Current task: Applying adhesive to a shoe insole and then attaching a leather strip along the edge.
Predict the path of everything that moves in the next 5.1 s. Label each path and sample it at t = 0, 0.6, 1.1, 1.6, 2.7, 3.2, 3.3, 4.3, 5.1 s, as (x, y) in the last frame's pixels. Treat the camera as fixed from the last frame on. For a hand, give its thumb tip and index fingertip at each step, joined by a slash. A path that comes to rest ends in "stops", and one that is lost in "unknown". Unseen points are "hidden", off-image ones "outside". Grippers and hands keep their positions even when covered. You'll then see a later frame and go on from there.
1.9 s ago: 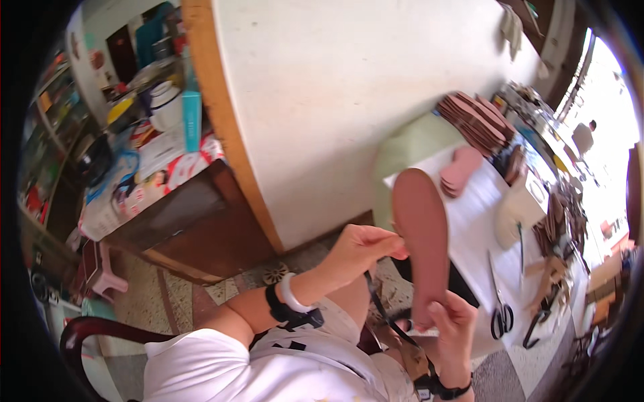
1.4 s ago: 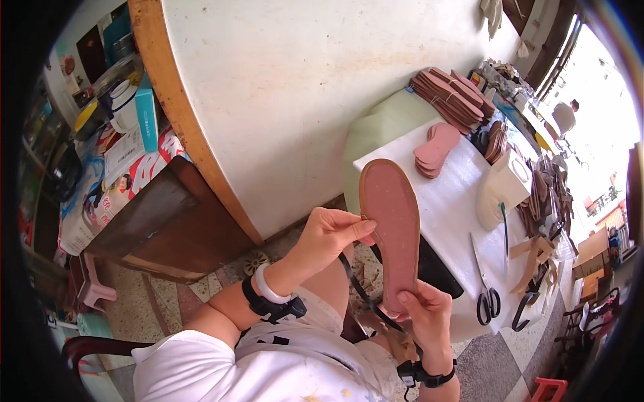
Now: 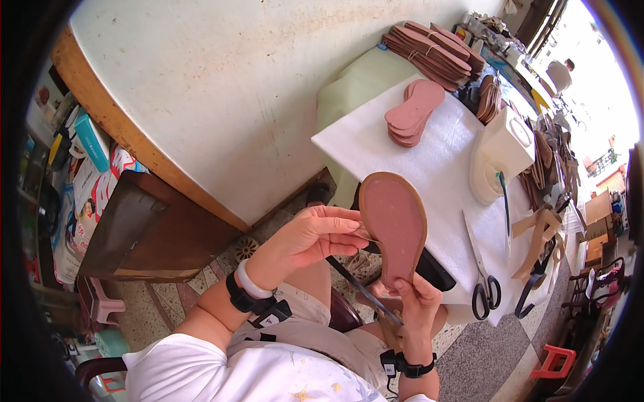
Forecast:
pink insole with brown leather edging: (399, 233) (389, 236) (414, 240) (425, 242) (445, 217) (438, 208) (438, 207) (441, 219) (434, 227)
left hand: (351, 223)/(364, 217) (347, 217)/(358, 205) (382, 223)/(385, 219) (383, 231)/(395, 228) (424, 219)/(429, 221) (424, 229)/(427, 229) (424, 229)/(427, 229) (414, 230)/(418, 231) (388, 222)/(395, 223)
right hand: (397, 281)/(399, 267) (398, 284)/(400, 270) (415, 294)/(418, 281) (418, 299)/(420, 283) (462, 250)/(465, 244) (432, 226)/(435, 231) (432, 226)/(435, 231) (461, 246)/(459, 254) (446, 281)/(469, 261)

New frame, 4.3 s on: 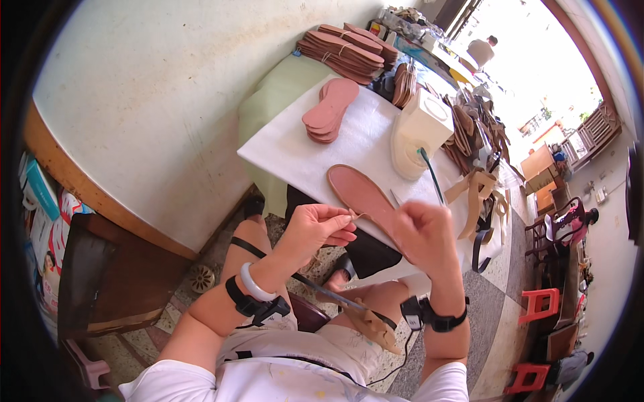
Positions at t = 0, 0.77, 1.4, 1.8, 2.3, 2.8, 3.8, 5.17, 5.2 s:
pink insole with brown leather edging: (370, 201) (368, 211) (357, 215) (368, 218) (363, 205) (479, 131) (469, 134) (461, 125) (461, 125)
left hand: (347, 217)/(352, 218) (321, 216)/(329, 215) (336, 215)/(341, 220) (345, 209)/(349, 217) (337, 187)/(340, 194) (334, 211)/(333, 207) (411, 385)/(442, 365) (323, 135)/(312, 116) (328, 134)/(317, 114)
right hand: (394, 220)/(395, 227) (392, 256)/(408, 233) (386, 252)/(382, 258) (395, 247)/(393, 267) (381, 246)/(376, 253) (485, 185)/(476, 192) (484, 167)/(479, 164) (501, 259)/(511, 232) (486, 275)/(498, 247)

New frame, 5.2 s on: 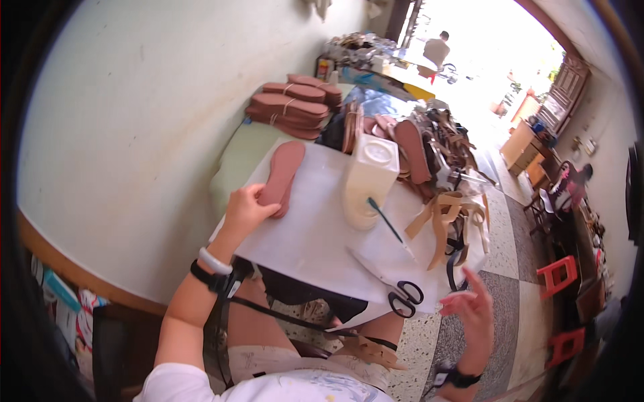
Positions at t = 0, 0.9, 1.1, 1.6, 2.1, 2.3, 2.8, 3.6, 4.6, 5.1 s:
plain pink insole: (282, 177) (273, 179) (271, 178) (277, 180) (265, 224) (274, 231) (310, 231) (318, 235) (340, 267) (332, 272)
teal and white toothbrush: (393, 229) (393, 229) (393, 229) (393, 229) (393, 229) (393, 229) (387, 228) (389, 229) (365, 261) (365, 261)
left hand: (278, 206)/(265, 189) (265, 210)/(247, 183) (262, 204)/(245, 183) (264, 210)/(264, 196) (282, 250)/(280, 237) (288, 254)/(290, 245) (320, 240)/(321, 233) (323, 247)/(325, 240) (282, 242)/(281, 231) (304, 252)/(303, 245)
right hand: (454, 299)/(465, 268) (414, 298)/(413, 289) (411, 299)/(413, 289) (409, 301)/(413, 289) (420, 261)/(422, 249) (407, 261)/(409, 249) (397, 242)/(399, 232) (401, 238)/(399, 242) (346, 304)/(344, 301) (342, 310)/(340, 305)

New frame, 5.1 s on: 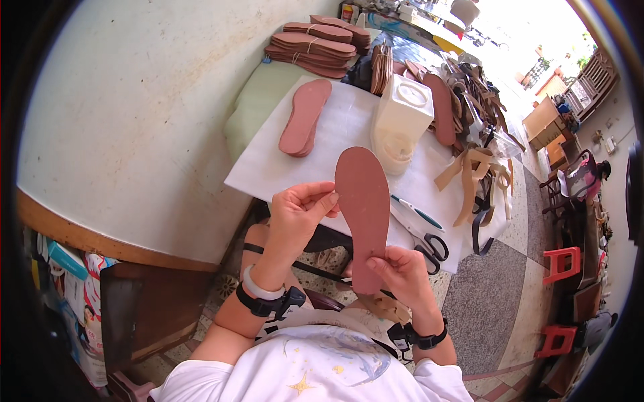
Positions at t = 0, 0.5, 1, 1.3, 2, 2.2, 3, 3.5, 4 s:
plain pink insole: (366, 218) (368, 217) (440, 187) (343, 166) (319, 174) (320, 175) (313, 177) (316, 173) (316, 148)
teal and white toothbrush: (415, 209) (415, 209) (415, 209) (415, 209) (413, 199) (413, 203) (433, 171) (436, 157) (435, 161)
left hand: (338, 194)/(335, 186) (333, 197)/(331, 190) (289, 173)/(289, 185) (338, 204)/(344, 200) (322, 197)/(324, 188) (323, 198)/(324, 189) (315, 194)/(317, 186) (315, 186)/(319, 183) (314, 164)/(319, 160)
right hand: (370, 262)/(367, 256) (375, 259)/(375, 253) (428, 235)/(423, 227) (392, 228)/(390, 219) (427, 213)/(431, 209) (425, 214)/(427, 206) (440, 189)/(442, 186) (446, 169)/(445, 161) (442, 171)/(442, 163)

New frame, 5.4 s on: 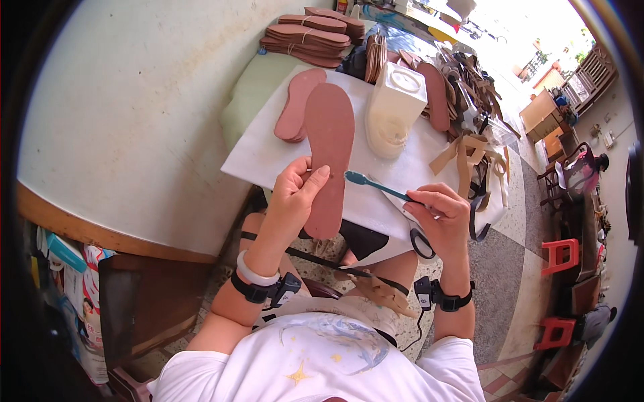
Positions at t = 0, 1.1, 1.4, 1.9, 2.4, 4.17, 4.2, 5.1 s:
plain pink insole: (328, 161) (337, 176) (341, 181) (349, 191) (359, 205) (306, 173) (306, 171) (310, 141)
teal and white toothbrush: (394, 193) (401, 197) (412, 188) (420, 174) (415, 163) (365, 228) (364, 229) (388, 245)
left hand: (326, 168)/(334, 166) (333, 186)/(339, 186) (335, 195)/(342, 191) (342, 214)/(348, 206) (354, 230)/(361, 221) (298, 189)/(308, 181) (298, 187)/(308, 179) (318, 153)/(319, 146)
right hand: (410, 205)/(410, 193) (414, 211)/(417, 201) (422, 200)/(425, 192) (429, 189)/(433, 181) (426, 177)/(430, 170) (375, 242)/(378, 229) (374, 244)/(377, 231) (399, 257)/(402, 248)

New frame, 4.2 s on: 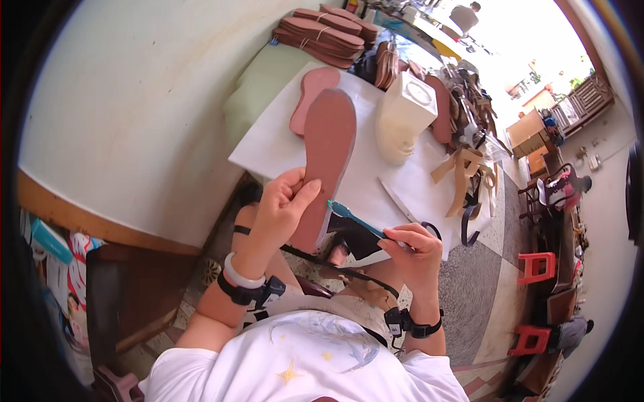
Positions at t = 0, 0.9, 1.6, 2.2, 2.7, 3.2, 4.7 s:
plain pink insole: (325, 169) (334, 140) (310, 149) (332, 170) (387, 195) (367, 234) (339, 195)
teal and white toothbrush: (373, 229) (395, 245) (390, 237) (443, 219) (473, 204) (435, 173) (432, 154)
left hand: (317, 184)/(325, 177) (341, 152)/(341, 146) (325, 160)/(319, 152) (357, 177)/(352, 172) (390, 251)/(396, 246) (369, 240)/(369, 235) (344, 186)/(344, 183)
right hand: (382, 243)/(387, 232) (404, 257)/(407, 249) (399, 249)/(405, 242) (396, 227)/(401, 215) (422, 197)/(423, 200) (396, 207)/(397, 209) (437, 163)/(438, 158)

